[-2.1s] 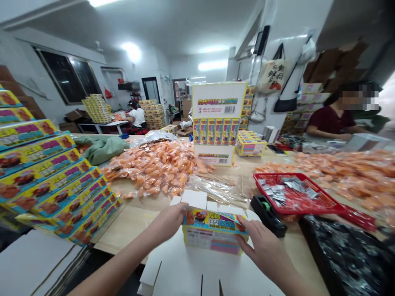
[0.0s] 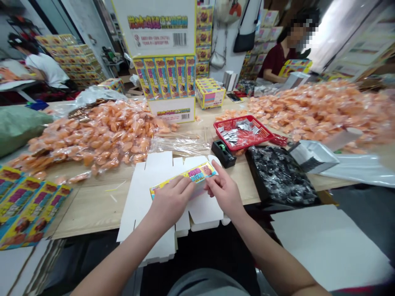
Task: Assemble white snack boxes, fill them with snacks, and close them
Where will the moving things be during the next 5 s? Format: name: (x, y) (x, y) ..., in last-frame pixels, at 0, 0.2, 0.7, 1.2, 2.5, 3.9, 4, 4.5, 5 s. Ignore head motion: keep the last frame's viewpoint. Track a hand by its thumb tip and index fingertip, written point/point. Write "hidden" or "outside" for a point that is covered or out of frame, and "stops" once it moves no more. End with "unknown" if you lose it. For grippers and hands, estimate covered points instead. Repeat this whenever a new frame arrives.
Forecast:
left hand: (189, 188)/(194, 188) (190, 190)/(198, 183) (202, 180)/(197, 174) (173, 194)/(172, 175) (173, 193)/(172, 186) unknown
right hand: (206, 177)/(211, 161) (203, 177)/(209, 161) (221, 173)/(228, 162) (234, 153)/(232, 153) (178, 197)/(186, 176) (179, 215)/(172, 204) (183, 216)/(176, 206) (186, 234)/(178, 235) (184, 280)/(182, 282)

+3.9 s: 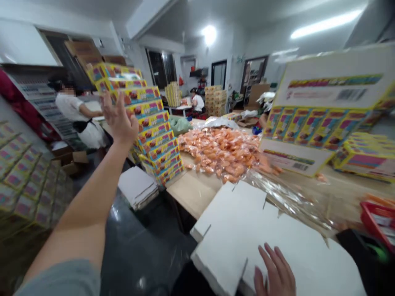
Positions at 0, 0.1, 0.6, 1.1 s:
left hand: (136, 115)/(121, 96) (141, 138)/(132, 128) (195, 266)/(189, 264) outside
right hand: (258, 265)/(260, 247) (264, 273)/(266, 254) outside/(256, 285) outside

